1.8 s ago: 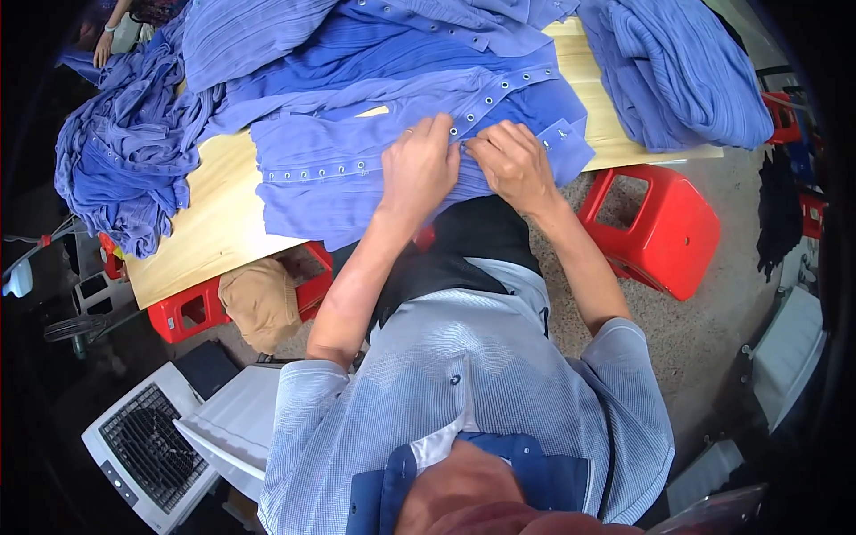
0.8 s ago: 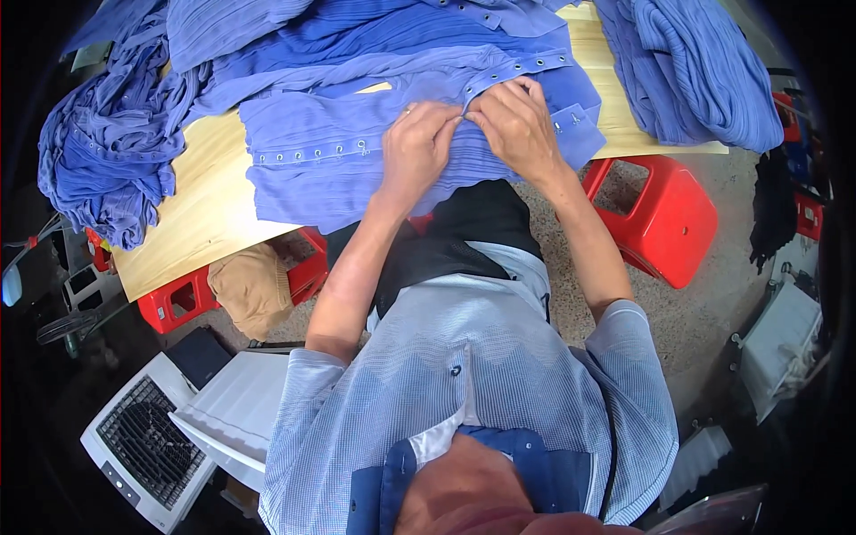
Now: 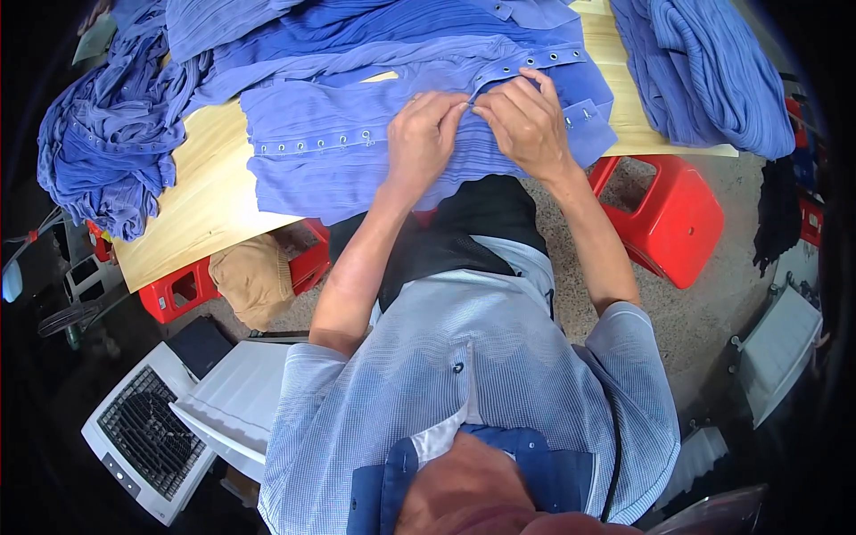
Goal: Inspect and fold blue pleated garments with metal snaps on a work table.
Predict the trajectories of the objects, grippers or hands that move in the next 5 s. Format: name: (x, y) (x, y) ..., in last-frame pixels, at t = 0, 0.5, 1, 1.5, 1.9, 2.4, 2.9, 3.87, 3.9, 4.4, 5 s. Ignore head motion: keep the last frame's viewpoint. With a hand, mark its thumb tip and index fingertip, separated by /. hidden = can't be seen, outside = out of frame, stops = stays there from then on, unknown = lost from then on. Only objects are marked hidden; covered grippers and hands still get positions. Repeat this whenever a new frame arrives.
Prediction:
blue pleated top with metal fasteners: (399, 134) (398, 131) (399, 133) (411, 132) (414, 133) (414, 136) (414, 125) (408, 124) (412, 128) stops
left hand: (460, 108)/(462, 100) (459, 108)/(463, 102) (464, 122)/(474, 111) (470, 132)/(474, 120) (490, 116)/(483, 100) (482, 111)/(481, 99) (479, 102)/(487, 96) (485, 125)/(492, 110) stops
right hand: (480, 107)/(485, 105) (483, 111)/(487, 108) (495, 112)/(488, 104) (504, 128)/(500, 108) (512, 122)/(512, 111) (510, 116)/(507, 110) (506, 100)/(506, 101) (513, 139)/(521, 122) (509, 146)/(516, 127) (515, 140)/(510, 125) (516, 131)/(505, 120)

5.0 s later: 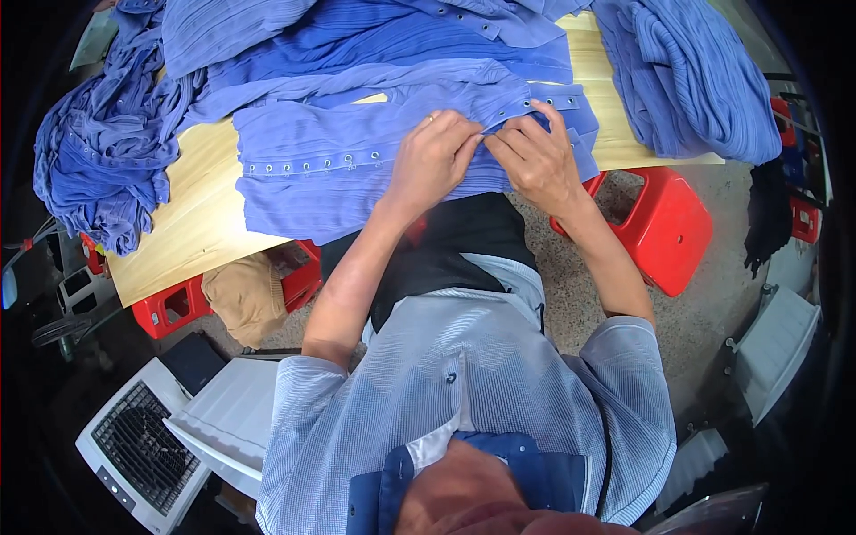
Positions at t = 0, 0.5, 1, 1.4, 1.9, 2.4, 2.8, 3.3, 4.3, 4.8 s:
blue pleated top with metal fasteners: (403, 152) (404, 153) (402, 152) (403, 153) (405, 152) (424, 154) stops
left hand: (475, 140)/(479, 131) (473, 139)/(479, 131) (473, 141)/(479, 133) (473, 138)/(479, 130) (481, 147)/(487, 135) (487, 172)/(489, 157) (503, 145)/(506, 129) (495, 140)/(503, 123) (502, 134)/(508, 125) (504, 149)/(516, 136)
right hand: (504, 151)/(493, 140) (494, 138)/(496, 135) (500, 133)/(501, 132) (496, 137)/(496, 136) (508, 141)/(504, 134) (542, 159)/(533, 145) (533, 161)/(525, 143) (523, 148)/(522, 135) (524, 131)/(525, 127) (542, 154)/(541, 136)

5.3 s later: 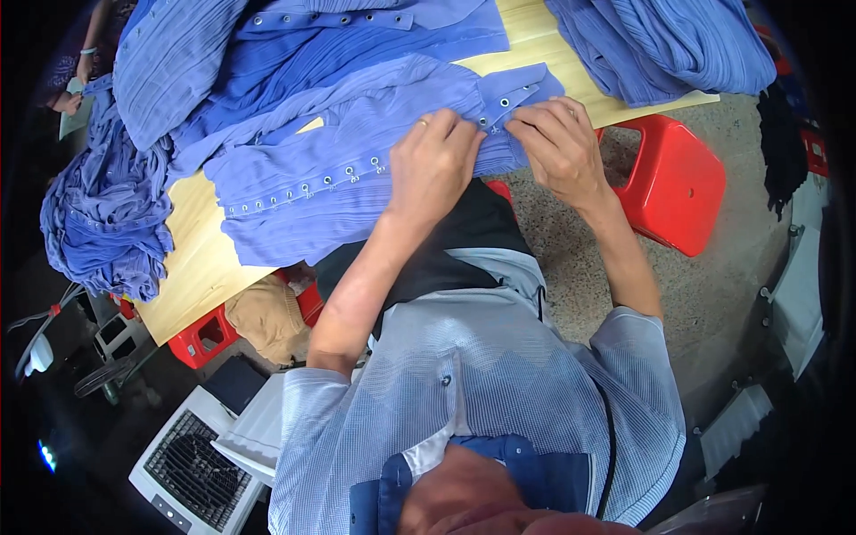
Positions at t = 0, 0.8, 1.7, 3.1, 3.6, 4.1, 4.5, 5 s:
blue pleated top with metal fasteners: (374, 163) (373, 162) (375, 158) (375, 159) (377, 158) (376, 159) (378, 158) (394, 157)
left hand: (477, 139)/(472, 128) (473, 123)/(474, 107) (479, 110)/(477, 105) (480, 123)/(482, 108) (478, 109)/(476, 105) (477, 109)/(476, 105) (480, 114)/(484, 107) (488, 139)/(495, 123)
right hand: (525, 139)/(514, 124) (507, 134)/(495, 114) (496, 116)/(497, 110) (512, 128)/(505, 119) (503, 120)/(499, 113) (493, 114)/(496, 107) (503, 111)/(500, 103) (529, 131)/(530, 113)

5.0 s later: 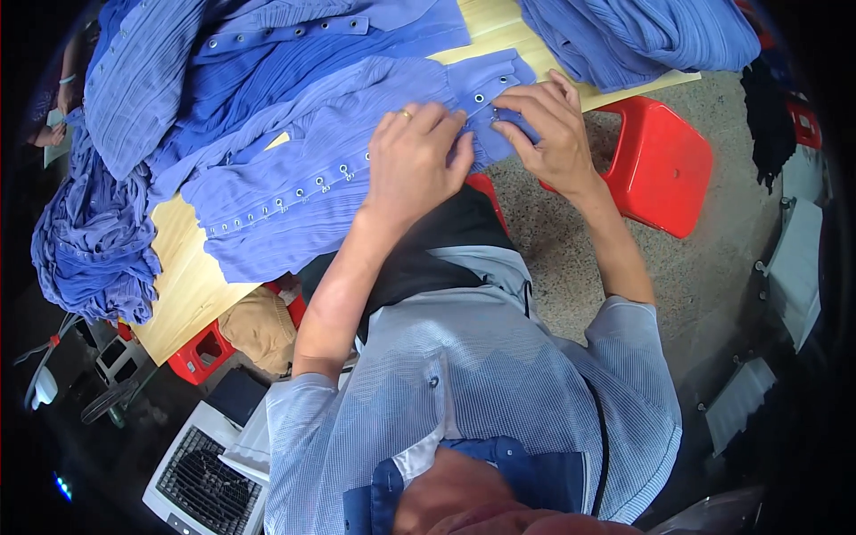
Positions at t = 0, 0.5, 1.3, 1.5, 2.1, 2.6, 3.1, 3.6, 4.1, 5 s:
blue pleated top with metal fasteners: (364, 162) (345, 164) (333, 171) (339, 170) (325, 177) (326, 178) (330, 178) (358, 157) (340, 169) (333, 172)
left hand: (460, 135)/(466, 118) (474, 111)/(471, 100) (482, 102)/(481, 93) (483, 97)/(480, 90) (489, 100)/(487, 91) (504, 115)/(497, 101) (511, 113)/(506, 99) (498, 100)/(499, 82) (494, 106)/(494, 99) (500, 107)/(500, 93)
right hand: (503, 123)/(502, 105) (507, 119)/(493, 106) (501, 101)/(502, 99) (499, 98)/(502, 97) (506, 92)/(510, 91) (532, 97)/(529, 87) (543, 115)/(538, 105) (522, 119)/(525, 98) stops

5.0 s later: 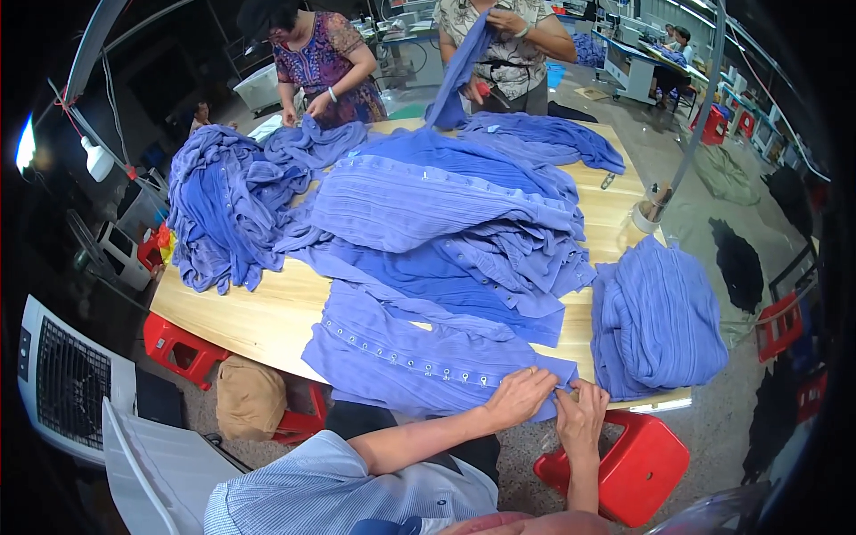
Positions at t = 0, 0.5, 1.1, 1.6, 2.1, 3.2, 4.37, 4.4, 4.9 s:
blue pleated top with metal fasteners: (428, 368) (431, 368) (433, 372) (455, 375) (447, 373) (424, 374) (431, 365) (427, 363) (417, 356)
left hand: (546, 392)/(551, 383) (548, 394)/(552, 386) (549, 403)/(554, 394) (520, 421)/(540, 394) (516, 426)/(530, 397) (515, 430)/(528, 402) (357, 311)/(342, 312) (354, 309)/(341, 309) (331, 301)/(323, 303)
right hand: (557, 404)/(561, 392) (561, 395)/(566, 393) (565, 400)/(567, 396) (562, 398)/(567, 397) (559, 389)/(565, 393) (559, 393)/(560, 381) (568, 371)/(578, 362) (567, 368)/(576, 361) (549, 365)/(564, 337)

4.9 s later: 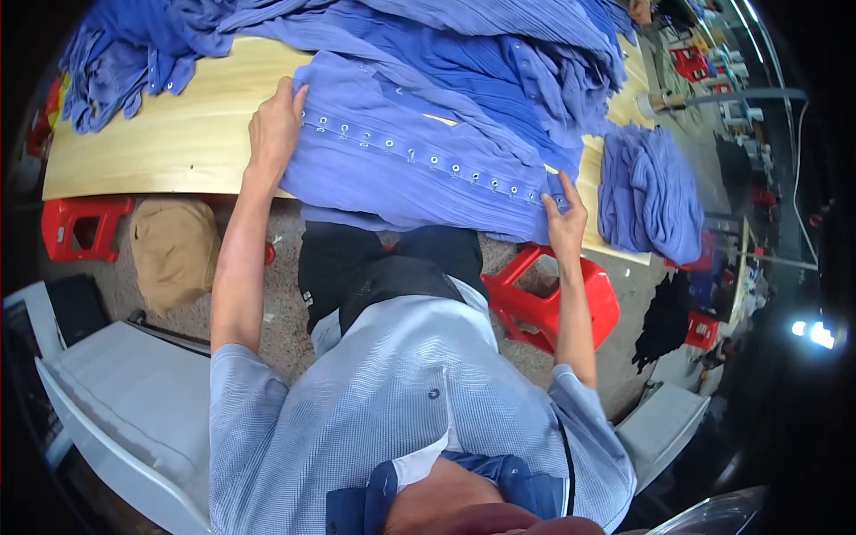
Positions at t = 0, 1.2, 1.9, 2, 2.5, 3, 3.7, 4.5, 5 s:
blue pleated top with metal fasteners: (423, 160) (431, 168) (441, 166) (445, 167) (433, 163) (444, 169) (448, 174) (454, 178) (442, 170)
left hand: (306, 86)/(290, 91) (283, 110)/(284, 91) (395, 166)/(396, 106) (391, 164)/(392, 106) (412, 251)/(408, 238) (408, 252)/(403, 239) (332, 261)/(350, 239) (348, 256)/(356, 237) (311, 209)/(323, 181)
right hand: (553, 195)/(571, 173) (559, 193)/(563, 164) (566, 193)/(570, 172) (567, 204)/(581, 190) (471, 235)/(480, 219) (529, 233)/(521, 231) (525, 238)/(520, 237) (526, 235)/(524, 229) (516, 196)/(513, 201)

